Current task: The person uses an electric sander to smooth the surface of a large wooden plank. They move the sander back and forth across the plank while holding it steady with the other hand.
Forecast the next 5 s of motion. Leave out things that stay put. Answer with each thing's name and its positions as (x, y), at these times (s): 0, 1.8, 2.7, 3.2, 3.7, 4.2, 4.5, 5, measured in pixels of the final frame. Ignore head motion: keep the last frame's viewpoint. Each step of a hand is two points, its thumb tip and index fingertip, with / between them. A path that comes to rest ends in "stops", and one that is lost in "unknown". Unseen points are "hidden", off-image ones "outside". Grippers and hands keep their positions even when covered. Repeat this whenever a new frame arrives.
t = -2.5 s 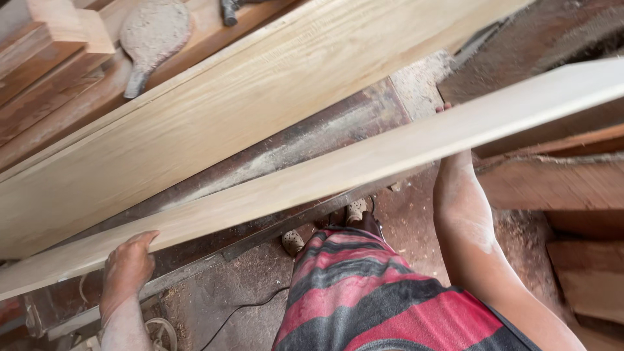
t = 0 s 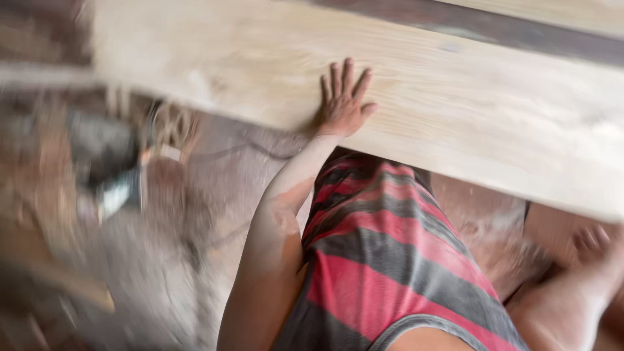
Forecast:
long pale wooden plank: (390, 93) (446, 75) stops
yellow corded electric sander: hidden hidden (442, 176) (472, 177) (554, 251) (570, 222) (557, 220) (502, 190)
left hand: (375, 105)/(366, 69) (336, 177)/(335, 161) (436, 202)/(442, 187) (466, 235)/(470, 191) (457, 277)/(509, 245) (468, 261)/(507, 267) (467, 261)/(503, 262) (434, 104)/(439, 83)

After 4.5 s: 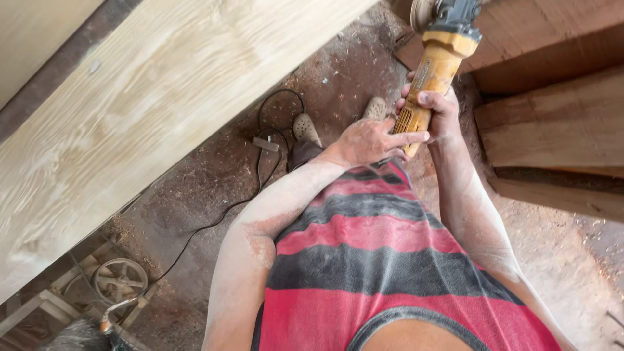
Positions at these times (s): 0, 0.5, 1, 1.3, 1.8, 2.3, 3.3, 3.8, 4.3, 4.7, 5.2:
yellow corded electric sander: (437, 66) (385, 80) (429, 64) (450, 46) (418, 24) (421, 23) (440, 61) (445, 51) (374, 77) (461, 30) (400, 60)
left hand: (408, 159)/(429, 138) (276, 67)/(262, 49) (219, 53)/(188, 44) (221, 52)/(190, 44) (226, 53)/(196, 45) stops
right hand: (424, 98)/(415, 76) (379, 114)/(379, 93) (414, 87)/(418, 73) (431, 59)/(431, 62) (402, 29)/(405, 31) (410, 25)/(411, 28) (428, 77)/(429, 76) (437, 59)/(436, 58) (373, 100)/(376, 84) (448, 40)/(447, 42) (395, 83)/(398, 70)

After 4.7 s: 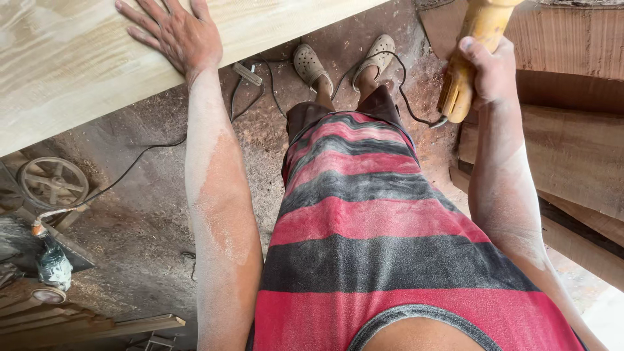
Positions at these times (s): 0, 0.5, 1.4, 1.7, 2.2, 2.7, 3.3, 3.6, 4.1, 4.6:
yellow corded electric sander: (480, 34) (402, 51) (484, 40) (582, 34) (387, 48) (396, 43) (489, 29) (358, 38) (421, 21) (480, 43)
left hand: outside outside outside (192, 6)/outside (197, 12)/(167, 3) (203, 2)/outside (210, 1)/outside outside outside outside
right hand: (462, 44)/(461, 43) (390, 79)/(397, 61) (462, 64)/(467, 50) (589, 9)/(584, 0) (376, 80)/(380, 64) (382, 71)/(387, 58) (473, 31)/(467, 35) (347, 65)/(353, 55) (406, 33)/(408, 28) (492, 7)/(485, 12)

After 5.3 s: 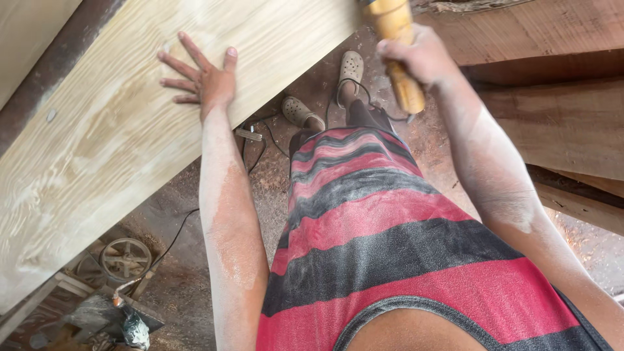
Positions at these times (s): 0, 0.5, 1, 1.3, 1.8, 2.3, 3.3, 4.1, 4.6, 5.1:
yellow corded electric sander: (395, 29) (366, 37) (402, 1) outside (404, 18) (320, 41) outside outside outside (330, 32)
left hand: (229, 52)/(177, 35) (209, 61)/(170, 40) (222, 70)/(175, 47) (223, 69)/(176, 48) (239, 79)/(173, 45) (245, 85)/(177, 46) (244, 86)/(176, 49) (244, 86)/(177, 51) (249, 74)/(177, 42) (214, 68)/(181, 55)
right hand: (383, 47)/(385, 44) (358, 58)/(360, 54) (388, 11)/(390, 11) outside (394, 37)/(396, 33) (320, 65)/(324, 55) (343, 5)/(349, 2) outside outside (325, 57)/(332, 55)

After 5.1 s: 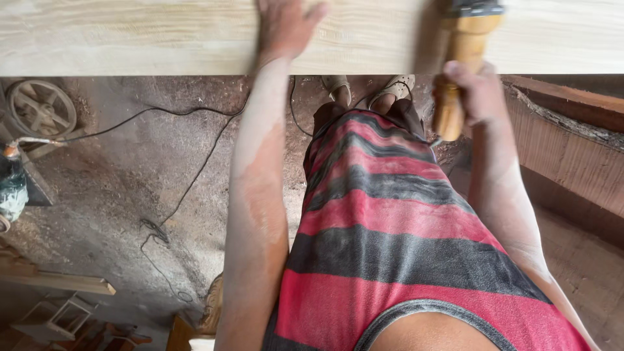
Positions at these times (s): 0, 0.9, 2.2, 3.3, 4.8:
yellow corded electric sander: (466, 49) (485, 41) (506, 40) (575, 35) outside
left hand: (329, 4)/outside (268, 31)/(242, 3) (361, 21)/outside (343, 25)/outside (352, 30)/outside
right hand: (449, 67)/(447, 69) (470, 55)/(465, 57) (492, 46)/(490, 44) (572, 20)/(566, 23) (430, 17)/(437, 11)

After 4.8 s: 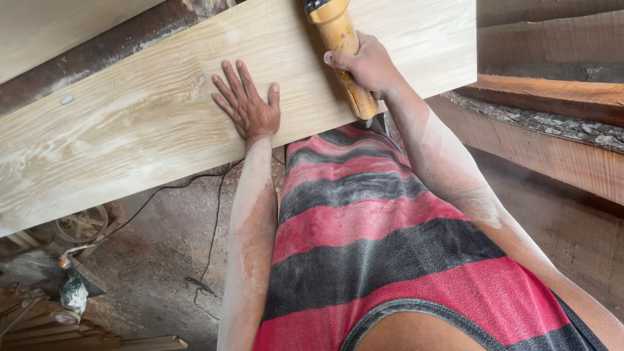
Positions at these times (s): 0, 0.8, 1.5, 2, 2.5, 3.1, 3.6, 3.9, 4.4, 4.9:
yellow corded electric sander: (339, 37) (411, 24) (395, 41) (338, 70) (361, 48) (309, 51) (380, 33) (415, 22) (449, 19) (385, 48)
left hand: (276, 83)/(236, 59) (274, 83)/(236, 59) (283, 72)/(245, 50) (178, 72)/(138, 70) (187, 70)/(141, 66) (187, 65)/(142, 61) (188, 67)/(143, 63) stops
right hand: (329, 57)/(336, 48) (401, 21)/(403, 20) (384, 53)/(387, 56) (332, 87)/(337, 87) (349, 57)/(356, 57) (303, 67)/(307, 63) (371, 35)/(374, 38) (411, 7)/(409, 13) (449, 3)/(442, 19) (376, 58)/(377, 59)

